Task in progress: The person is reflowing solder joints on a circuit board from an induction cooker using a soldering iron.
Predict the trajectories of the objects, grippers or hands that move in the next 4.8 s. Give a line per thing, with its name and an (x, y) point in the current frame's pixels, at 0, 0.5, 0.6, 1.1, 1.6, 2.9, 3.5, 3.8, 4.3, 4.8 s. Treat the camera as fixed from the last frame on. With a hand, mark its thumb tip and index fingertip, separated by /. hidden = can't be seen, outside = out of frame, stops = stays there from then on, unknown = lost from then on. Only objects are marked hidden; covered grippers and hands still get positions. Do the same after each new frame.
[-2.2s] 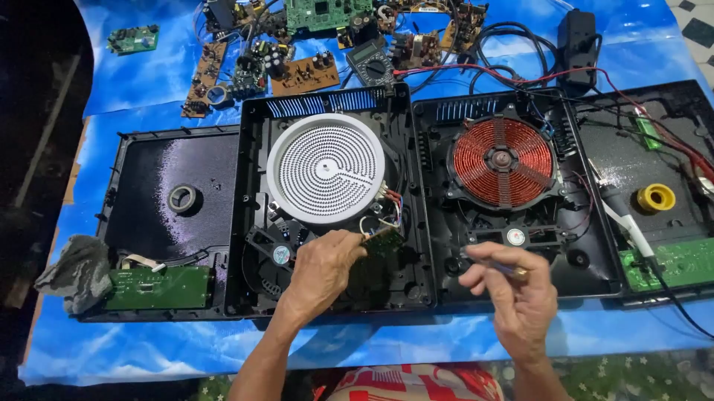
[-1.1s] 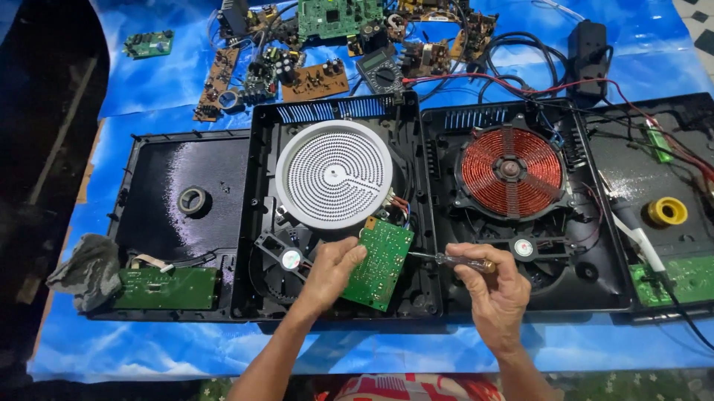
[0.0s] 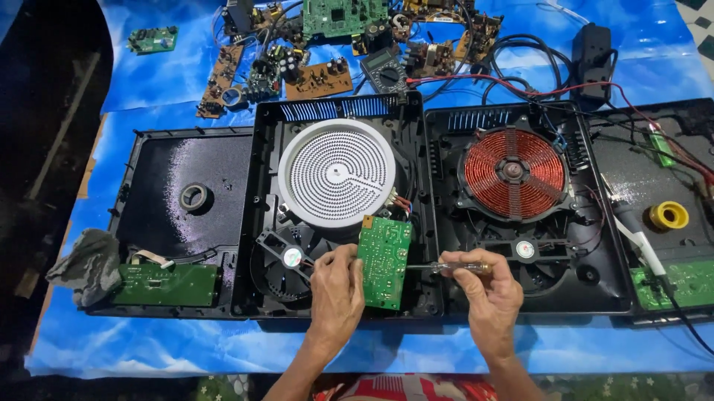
green and tan circuit board with wires: (384, 263) (385, 265) (383, 266) (391, 269) (393, 271) (395, 272) (398, 274) (400, 274) (400, 276) (405, 255)
left hand: (357, 263)/(359, 254) (361, 268)/(360, 278) (359, 267)/(360, 278) (367, 277)/(370, 272) (362, 276)/(368, 272) (378, 285)/(382, 270) (381, 288)/(385, 278) (366, 287)/(376, 276) (382, 288)/(379, 286) (407, 263)/(388, 259)

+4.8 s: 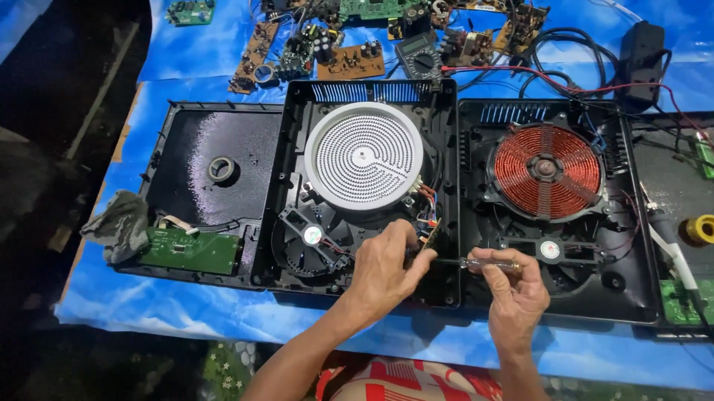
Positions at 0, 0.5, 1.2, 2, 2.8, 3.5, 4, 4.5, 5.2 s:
green and tan circuit board with wires: (428, 243) (403, 248) (400, 251) (406, 250) (432, 249) (411, 260) (409, 263) (411, 261) (405, 261)
clear-handled screwdriver: (475, 263) (485, 264) (515, 286) outside (694, 238) stops
left hand: (430, 252)/(411, 245) (386, 227)/(386, 220) (387, 241)/(378, 216) (382, 260)/(373, 236) (418, 275)/(412, 275) (401, 284)/(365, 225) (396, 283)/(379, 236) (396, 280)/(377, 235) (394, 279)/(374, 241)
right hand: (489, 263)/(494, 253) (503, 269)/(513, 260) (529, 295)/(539, 286) outside (502, 251)/(506, 221) (455, 236)/(460, 257) (431, 278)/(443, 256) (460, 278)/(465, 255) (435, 266)/(443, 253)

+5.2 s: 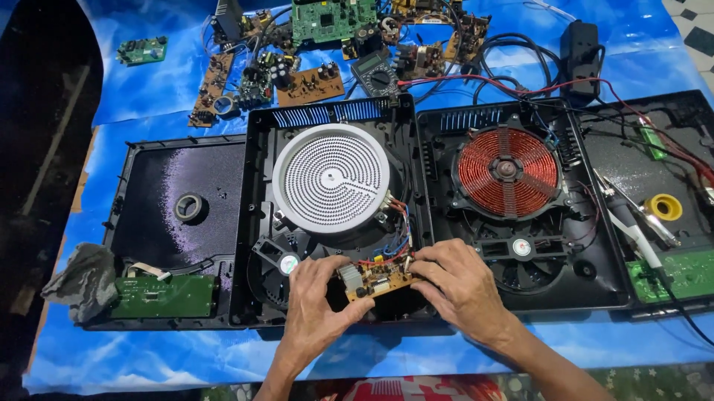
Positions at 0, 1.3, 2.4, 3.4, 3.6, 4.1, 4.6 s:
white and grey soldering iron: (637, 235) (637, 235) (637, 235) (636, 237) (656, 233) (571, 272) (491, 288)
left hand: (371, 299)/(348, 263) (360, 295)/(355, 311) (365, 297)/(362, 297) (385, 274)/(378, 257) (389, 266)/(383, 252) (507, 271)/(531, 249) (477, 260)/(465, 267)
right hand: (409, 280)/(415, 267) (349, 242)/(347, 236) (438, 383)/(417, 359) (629, 254)/(643, 255) (655, 251)/(675, 249) (597, 294)/(615, 279) (505, 346)/(511, 333)

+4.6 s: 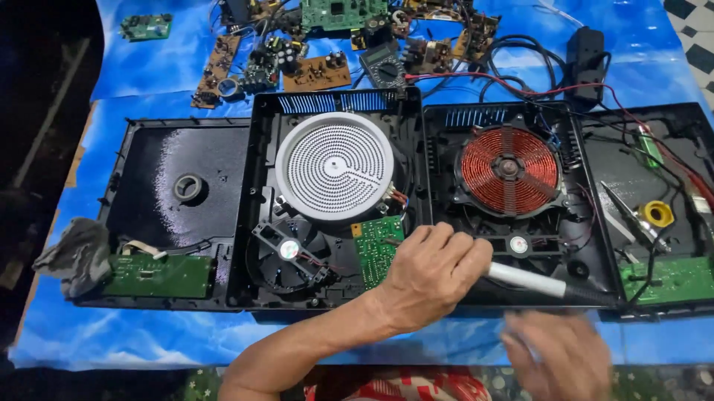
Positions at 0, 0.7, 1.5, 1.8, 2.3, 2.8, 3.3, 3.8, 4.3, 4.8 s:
green and tan circuit board with wires: (378, 250) (378, 250) (378, 250) (378, 250) (378, 250) (386, 260) stops
white and grey soldering iron: (502, 273) (480, 311) (388, 263) (405, 237) (461, 220) (449, 224) (445, 225) (437, 234) (444, 236) (436, 248)
left hand: (489, 246)/(476, 253) (435, 289)/(442, 254) (273, 270)/(270, 252) (293, 268)/(288, 254) (363, 244)/(355, 219) stops
right hand: (506, 336)/(512, 322) (480, 305)/(480, 272) (383, 270)/(366, 246) (382, 243)/(386, 219) (441, 208)/(438, 207) (425, 216)/(426, 213) (416, 219)/(421, 214) (402, 237)/(409, 230) (399, 240)/(408, 225) (393, 249)/(399, 235)

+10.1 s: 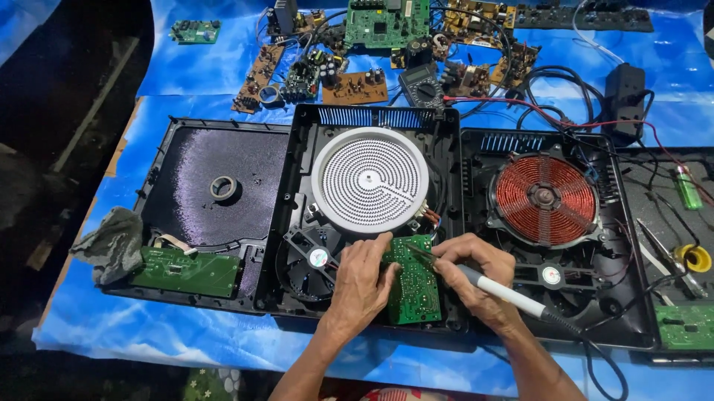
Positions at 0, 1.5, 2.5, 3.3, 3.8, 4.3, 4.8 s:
white and grey soldering iron: (488, 285) (494, 270) (490, 269) (522, 268) (493, 269) stops
left hand: (396, 264)/(391, 235) (395, 230)/(395, 232) (388, 248)/(387, 247) (398, 241)/(394, 243) (392, 243)/(403, 242) (390, 241)/(398, 241) (391, 241)/(396, 243)
right hand: (436, 253)/(442, 264) (438, 259)/(448, 245) (439, 255)/(446, 247) (466, 250)/(471, 243) (444, 255)/(448, 246) stops

